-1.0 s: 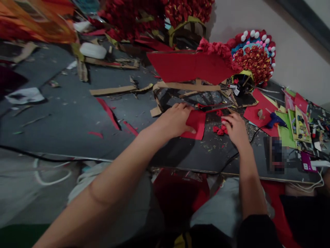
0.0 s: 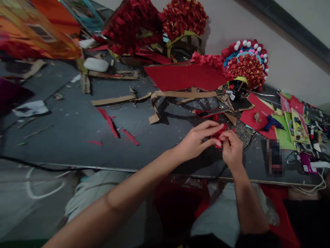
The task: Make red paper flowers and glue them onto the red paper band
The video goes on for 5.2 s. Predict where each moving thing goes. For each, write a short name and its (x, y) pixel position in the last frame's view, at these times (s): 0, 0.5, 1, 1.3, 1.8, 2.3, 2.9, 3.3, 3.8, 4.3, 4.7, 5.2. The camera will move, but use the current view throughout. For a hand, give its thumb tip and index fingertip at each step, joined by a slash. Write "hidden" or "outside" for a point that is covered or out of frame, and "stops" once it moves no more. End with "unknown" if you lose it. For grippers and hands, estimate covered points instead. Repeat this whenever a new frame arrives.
red paper square for a flower: (220, 134) (220, 137) (214, 130) (215, 132) (216, 135) (216, 139) (216, 137) (217, 141) (219, 140) (215, 132) (216, 143) (215, 139)
left hand: (220, 139)/(226, 128) (221, 142)/(226, 132) (211, 128)/(218, 129) (219, 134)/(216, 140) (221, 142)/(218, 140) (222, 144)/(220, 149) (221, 139)/(217, 149) (224, 145)/(221, 152) (222, 139)/(222, 146) (222, 138)/(222, 144) (218, 143)/(218, 148) (219, 141)/(219, 149)
right hand: (223, 135)/(218, 141) (223, 136)/(217, 142) (219, 136)/(218, 123) (216, 139)/(213, 126) (221, 140)/(214, 138) (216, 144)/(217, 138) (217, 143)/(213, 127) (222, 146)/(210, 134) (224, 142)/(212, 132) (216, 142)/(213, 126) (218, 146)/(210, 138) (220, 143)/(212, 134)

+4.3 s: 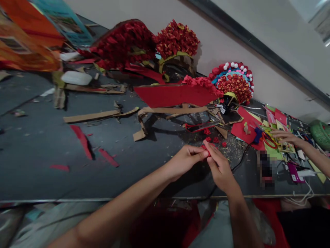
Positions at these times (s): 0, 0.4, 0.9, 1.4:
red paper square for a flower: (206, 149) (207, 160) (207, 156) (209, 154)
right hand: (207, 159)/(204, 142) (209, 162)/(201, 154) (211, 159)/(203, 150) (212, 157)/(204, 146)

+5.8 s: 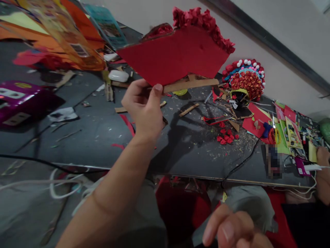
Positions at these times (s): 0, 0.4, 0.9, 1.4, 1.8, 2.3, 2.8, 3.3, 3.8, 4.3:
red paper band headpiece on cardboard frame: (178, 56) (168, 42) (183, 51) (161, 32) (158, 31) (176, 52) (213, 96) (216, 102) stops
red-handled scissors: (216, 120) (216, 120) (216, 120) (216, 120) (216, 120) (225, 114) (250, 125) (247, 127) stops
left hand: (160, 85)/(155, 84) (151, 79)/(145, 78) (165, 84)/(159, 79) (147, 74)/(141, 73) (142, 73)/(137, 74) (158, 80)/(152, 80) (190, 105)/(188, 103) (201, 114)/(198, 111) stops

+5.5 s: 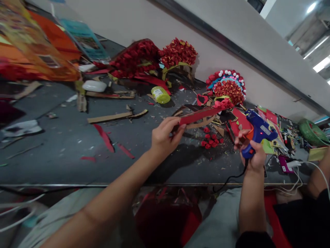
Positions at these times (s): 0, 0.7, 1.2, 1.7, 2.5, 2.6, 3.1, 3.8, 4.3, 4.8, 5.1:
red paper band headpiece on cardboard frame: (202, 115) (200, 116) (200, 116) (199, 116) (199, 115) (199, 115) (198, 106) (193, 103) (193, 104) (198, 110) (198, 109)
blue hot glue gun: (258, 130) (234, 135) (230, 134) (229, 134) (225, 134) (224, 134) (238, 129) (232, 130) (227, 130) stops
small red paper flower: hidden hidden hidden hidden hidden hidden hidden hidden hidden (231, 119) (212, 99)
left hand: (183, 126)/(184, 123) (185, 126)/(187, 122) (185, 126)/(187, 122) (185, 126)/(186, 122) (184, 126)/(186, 121) (184, 126)/(186, 121) (179, 120)/(179, 118) (175, 116)/(175, 116) (175, 117)/(175, 116) (181, 122)/(183, 118) (181, 122)/(183, 117)
right hand: (251, 140)/(243, 135) (232, 146)/(222, 148) (228, 144)/(221, 146) (227, 145)/(221, 148) (225, 145)/(220, 151) (225, 145)/(220, 151) (234, 137)/(232, 135) (232, 138)/(236, 132) (222, 138)/(220, 135) (232, 123)/(231, 116) (217, 107)/(209, 100)

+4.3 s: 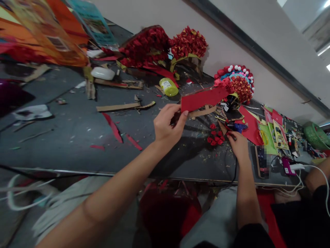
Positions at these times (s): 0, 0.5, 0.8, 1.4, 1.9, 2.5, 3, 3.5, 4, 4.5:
red paper band headpiece on cardboard frame: (205, 99) (209, 105) (210, 105) (207, 107) (207, 107) (207, 107) (209, 102) (208, 107) (210, 111) (209, 113)
blue hot glue gun: (239, 127) (239, 127) (239, 127) (239, 127) (239, 127) (239, 127) (239, 129) (254, 131) (249, 134) (243, 133)
small red paper flower: hidden (243, 118) (228, 95) (220, 97) (221, 100) (223, 97) hidden hidden hidden hidden
left hand: (186, 111)/(186, 110) (192, 117)/(194, 113) (191, 117)/(194, 112) (191, 117)/(194, 112) (190, 116)/(192, 113) (190, 116)/(193, 113) (193, 118)/(191, 117) (195, 121)/(194, 121) (198, 125)/(198, 123) (198, 125)/(199, 124)
right hand: (228, 135)/(226, 133) (244, 122)/(245, 115) (232, 105)/(224, 97) (228, 98)/(215, 94) (228, 98)/(217, 95) (231, 102)/(219, 90) (236, 133)/(241, 132) (250, 135)/(244, 136) (253, 145)/(233, 141) (247, 144)/(229, 139)

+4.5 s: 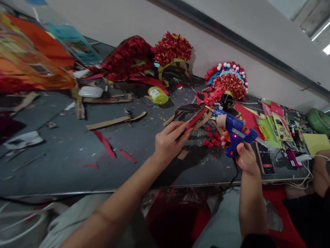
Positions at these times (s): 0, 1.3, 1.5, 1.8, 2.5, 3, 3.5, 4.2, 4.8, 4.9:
red paper band headpiece on cardboard frame: (199, 115) (197, 115) (197, 116) (198, 115) (198, 108) (196, 105) (196, 106) (197, 108) (199, 111) (199, 111)
blue hot glue gun: (237, 131) (236, 129) (236, 129) (237, 128) (248, 123) (249, 125) (241, 129) (241, 129) hidden hidden
small red paper flower: hidden hidden hidden hidden hidden hidden hidden (219, 136) (202, 101) (203, 101)
left hand: (190, 129)/(190, 127) (189, 129)/(189, 126) (189, 129)/(190, 125) (189, 128)/(189, 125) (186, 126)/(185, 125) (183, 124)/(182, 124) (184, 123)/(183, 125) (186, 124)/(186, 123) (190, 128)/(191, 122) (190, 128)/(191, 123)
right hand: (240, 143)/(222, 140) (239, 140)/(223, 140) (240, 140)/(223, 140) (240, 140)/(225, 140) (245, 132)/(239, 132) (247, 128)/(251, 126) (238, 130)/(240, 126) (219, 138)/(219, 134) (207, 106)/(202, 101) (207, 106)/(202, 100)

